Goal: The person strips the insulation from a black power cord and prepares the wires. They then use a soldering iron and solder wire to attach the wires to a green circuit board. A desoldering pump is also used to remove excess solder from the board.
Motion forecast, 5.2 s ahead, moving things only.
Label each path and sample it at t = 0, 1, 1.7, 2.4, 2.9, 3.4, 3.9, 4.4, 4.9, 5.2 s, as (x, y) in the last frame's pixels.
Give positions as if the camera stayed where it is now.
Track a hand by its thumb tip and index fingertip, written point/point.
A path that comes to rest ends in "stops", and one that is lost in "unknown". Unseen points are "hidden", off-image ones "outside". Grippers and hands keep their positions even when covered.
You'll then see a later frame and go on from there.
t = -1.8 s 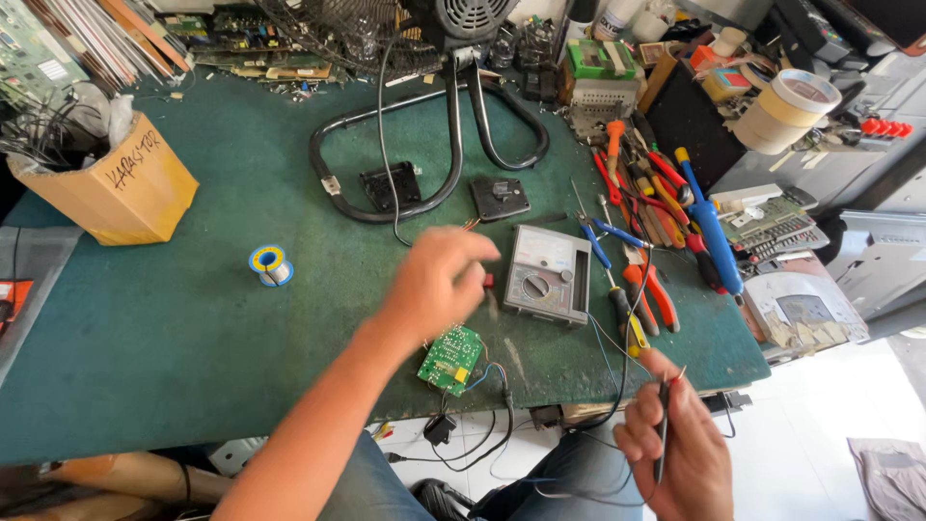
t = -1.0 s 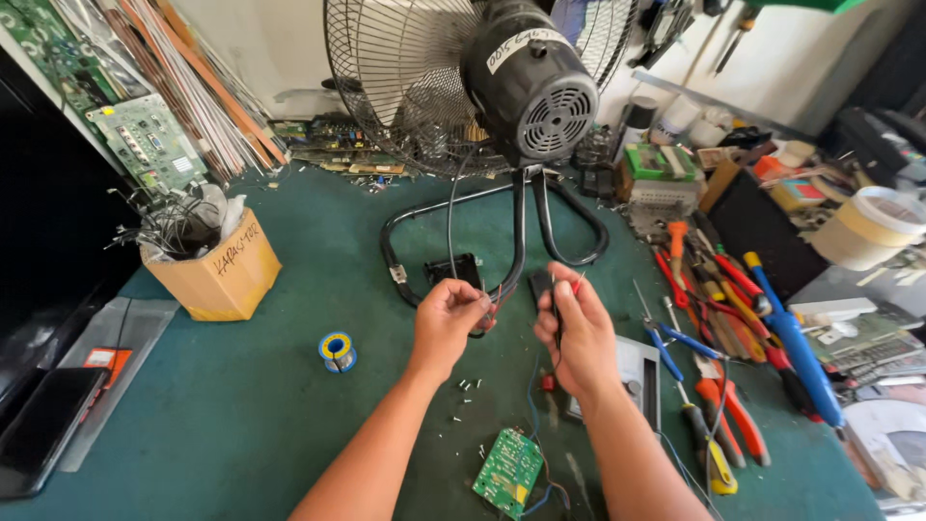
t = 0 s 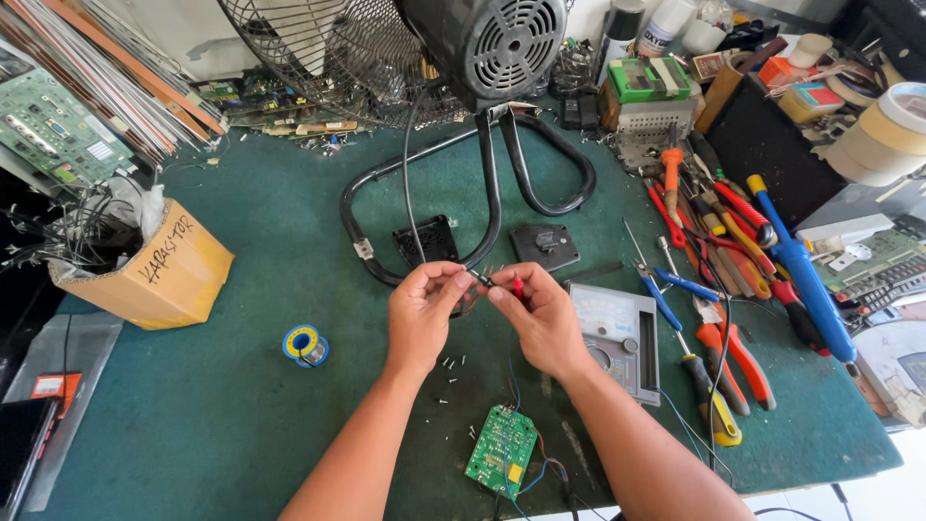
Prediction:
black multimeter probe: (485, 282) (485, 291) (481, 306) (482, 309) (487, 317) (467, 317) (476, 324) (481, 321) (488, 322) (489, 321)
red multimeter probe: (518, 289) hidden (522, 326) hidden hidden hidden (513, 310) (538, 348) (538, 343) (535, 337)
left hand: (466, 275)/(460, 268) (446, 272)/(443, 271) (443, 277)/(444, 275) (444, 282)/(448, 280) (445, 283)/(450, 280) (431, 286)/(440, 284) (440, 287)/(448, 285) (445, 285)/(450, 283) (454, 288)/(457, 286) (458, 290)/(462, 287)
right hand: (494, 291)/(493, 276) (548, 261)/(518, 259) (499, 298)/(497, 273) (497, 296)/(495, 273) (499, 293)/(495, 281) (505, 289)/(501, 276) (505, 290)/(501, 276) (502, 297)/(500, 271) (508, 294)/(504, 268) (505, 299)/(497, 278)

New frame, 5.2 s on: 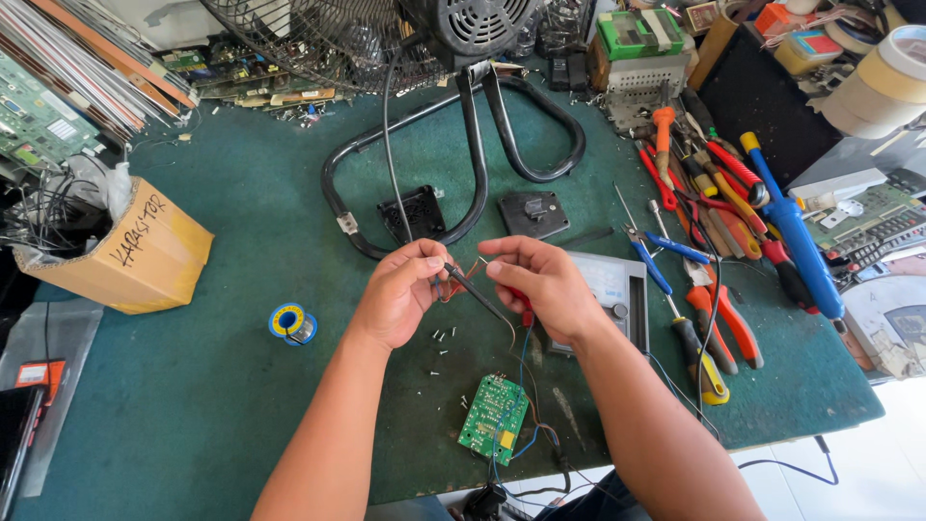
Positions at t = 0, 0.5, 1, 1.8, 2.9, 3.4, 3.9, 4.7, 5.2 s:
black multimeter probe: (476, 294) (476, 289) (479, 290) (486, 294) (493, 297) (490, 298) (489, 299) (424, 265) (452, 275)
red multimeter probe: (524, 308) (526, 312) (523, 307) (527, 317) (528, 321) hidden hidden (527, 250) (504, 281)
grey fan cable with coloured wire ends: (399, 205) (399, 204) (398, 205) (400, 203) (403, 206) (404, 207) (406, 205) (384, 194) (385, 202)
left hand: (443, 263)/(447, 260) (437, 256)/(439, 255) (440, 262)/(444, 258) (445, 263)/(448, 261) (454, 270)/(457, 269) (452, 273)/(455, 271) (449, 274)/(452, 272) (418, 240)/(417, 238) (453, 261)/(452, 257)
right hand: (492, 270)/(484, 249) (492, 267)/(491, 247) (491, 275)/(482, 252) (491, 271)/(485, 257) (483, 281)/(474, 256) (483, 281)/(475, 267) (485, 281)/(477, 268) (511, 249)/(521, 238) (503, 273)/(503, 221)

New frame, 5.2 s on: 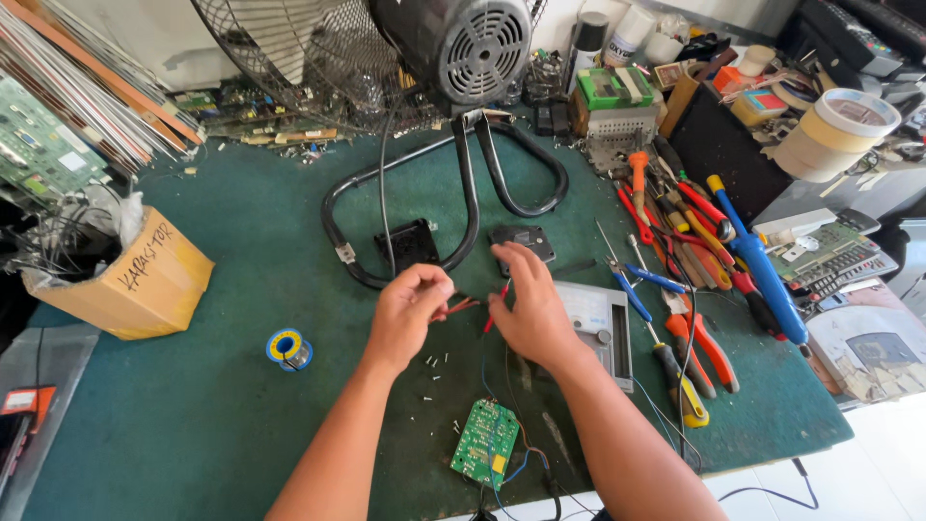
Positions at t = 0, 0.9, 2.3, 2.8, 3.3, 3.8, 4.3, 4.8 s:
green circuit board: (485, 443) (485, 443) (485, 443) (485, 443) (473, 421) (489, 426) (497, 475) (414, 464)
black multimeter probe: (449, 300) hidden (476, 294) (908, 467) outside outside outside hidden
red multimeter probe: (498, 305) (483, 323) (511, 349) (844, 459) outside outside outside outside
grey fan cable with coloured wire ends: (386, 232) (385, 226) (373, 237) (379, 281) stops
black power cord with plug: (557, 499) (557, 499) (557, 499) (557, 499) (531, 515) outside outside (483, 514)
left hand: (449, 287)/(449, 283) (388, 254)/(390, 253) (392, 269)/(387, 259) (485, 405)/(473, 382) (485, 457)/(466, 397) (500, 477)/(475, 420) outside/(482, 512) outside
right hand: (496, 298)/(496, 249) (479, 302)/(478, 269) (500, 307)/(505, 294) (848, 478)/(850, 462) outside outside outside outside/(501, 507)

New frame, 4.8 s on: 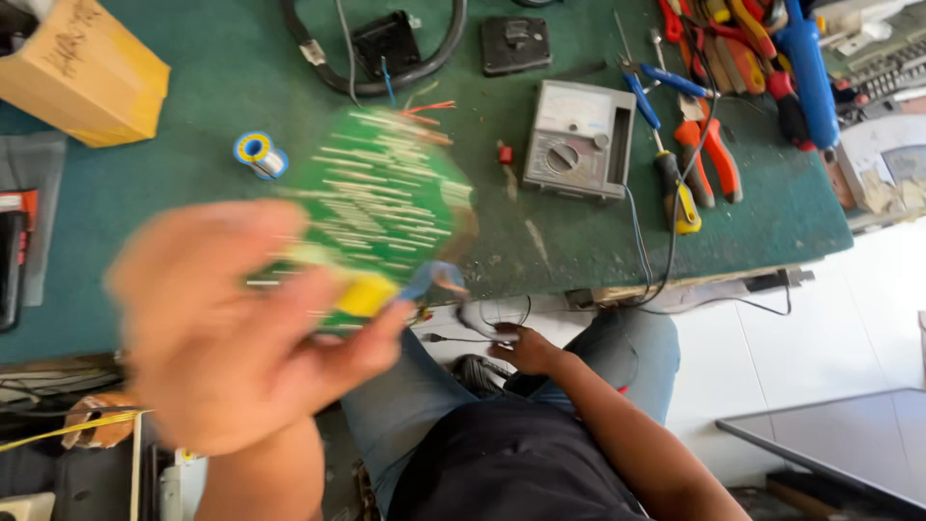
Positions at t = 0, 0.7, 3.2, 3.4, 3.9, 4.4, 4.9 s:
green circuit board: (369, 214) (366, 241) (356, 255) (356, 255) (401, 247) (461, 258) (469, 253)
black power cord with plug: (477, 333) (533, 86) (475, 126) (471, 133) stops
small black box capacitor: (464, 321) (464, 321) (464, 321) (464, 321) (467, 282) (518, 215) (497, 194)
left hand: (395, 316)/(323, 275) (393, 269)/(362, 254) (238, 92)/(221, 82) (326, 244)/(372, 180) (405, 289)/(382, 205) (474, 304)/(425, 233) (449, 296)/(419, 235)
right hand: (487, 349)/(494, 327) outside/(829, 42) (447, 273)/(446, 258) (427, 241)/(428, 221) (454, 315)/(467, 236) (518, 223)/(510, 191) (567, 241)/(568, 232)

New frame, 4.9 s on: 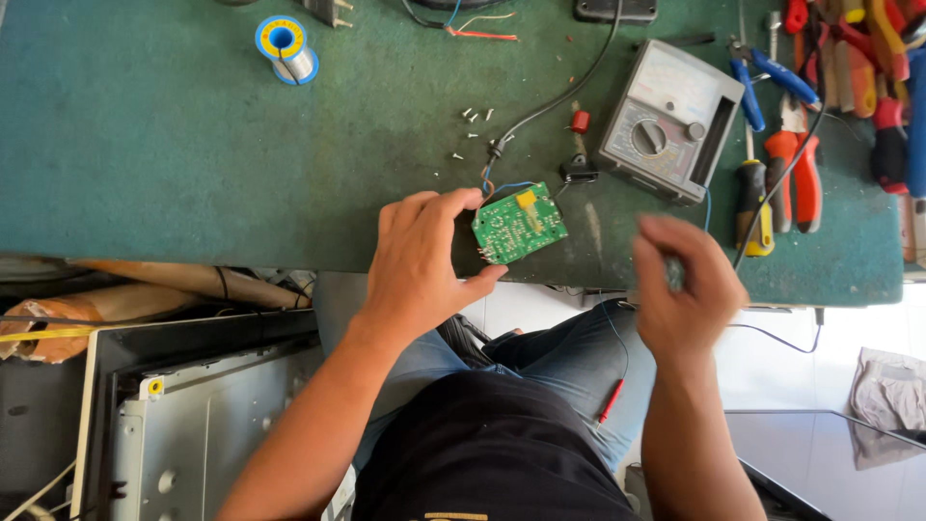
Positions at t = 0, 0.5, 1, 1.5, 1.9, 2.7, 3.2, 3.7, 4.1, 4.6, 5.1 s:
green circuit board: (518, 223) (523, 225) (528, 221) (542, 208) (540, 210) (552, 212) (553, 213) (551, 212) (555, 206) (539, 205) (536, 199)
left hand: (488, 268)/(476, 194) (507, 255)/(484, 244) (493, 236)/(484, 219) (503, 208)/(506, 197) (498, 207)/(505, 195) (503, 211)/(516, 211) (503, 210)/(516, 210) (505, 209)/(512, 204) (515, 221)/(517, 198) (503, 232)/(498, 223) (505, 225)/(499, 215)
right hand: (641, 236)/(647, 227) (620, 316)/(642, 310) (569, 217)/(576, 203) (585, 203)/(598, 185) (583, 205)/(596, 188) (589, 214)/(607, 209) (590, 213)/(607, 208) (588, 211)/(605, 202) (597, 193)/(607, 183) (762, 153)/(772, 145) outside

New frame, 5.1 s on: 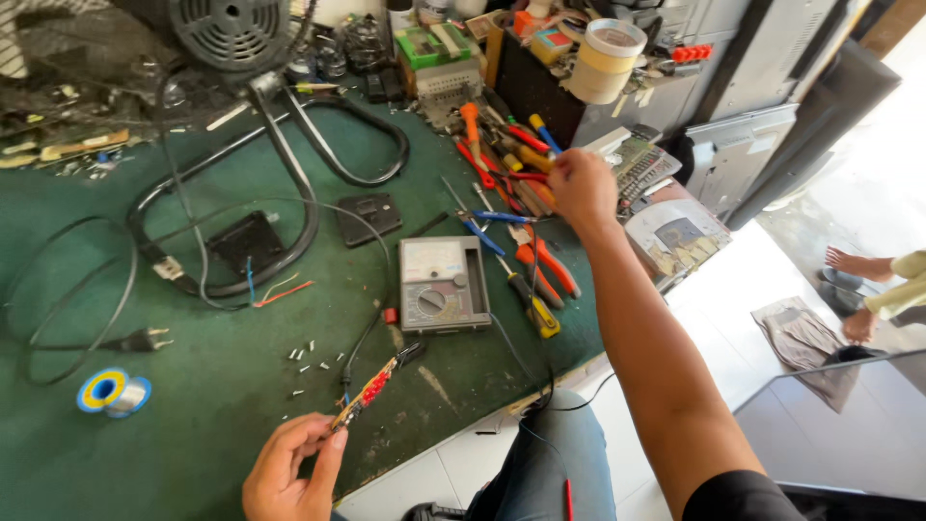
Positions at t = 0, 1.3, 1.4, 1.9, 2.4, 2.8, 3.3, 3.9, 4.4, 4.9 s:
green circuit board: (366, 392) (345, 404) (343, 401) (337, 398) (338, 395) (329, 393) (333, 392) (309, 380) (308, 380) (353, 424)
yellow-handled brush: (532, 156) (397, 466) (401, 466) (385, 492) (389, 483) (396, 464) (404, 439) (581, 200) (534, 220) (534, 220)
left hand: (340, 432)/(331, 428) (320, 436)/(315, 426) (322, 436)/(317, 428) (327, 431)/(322, 425) (328, 431)/(321, 426) (325, 430)/(321, 426) (321, 428)/(320, 424) (282, 426)/(282, 412) (281, 430)/(280, 416) (330, 461)/(340, 458)
right hand: (560, 175)/(556, 168) (376, 463)/(359, 462) (380, 467)/(363, 462) outside/(369, 481) (367, 490)/(356, 487) (371, 462)/(354, 465) (379, 441)/(361, 444) (559, 200)/(573, 209) (518, 311)/(517, 306) (551, 401)/(556, 392)

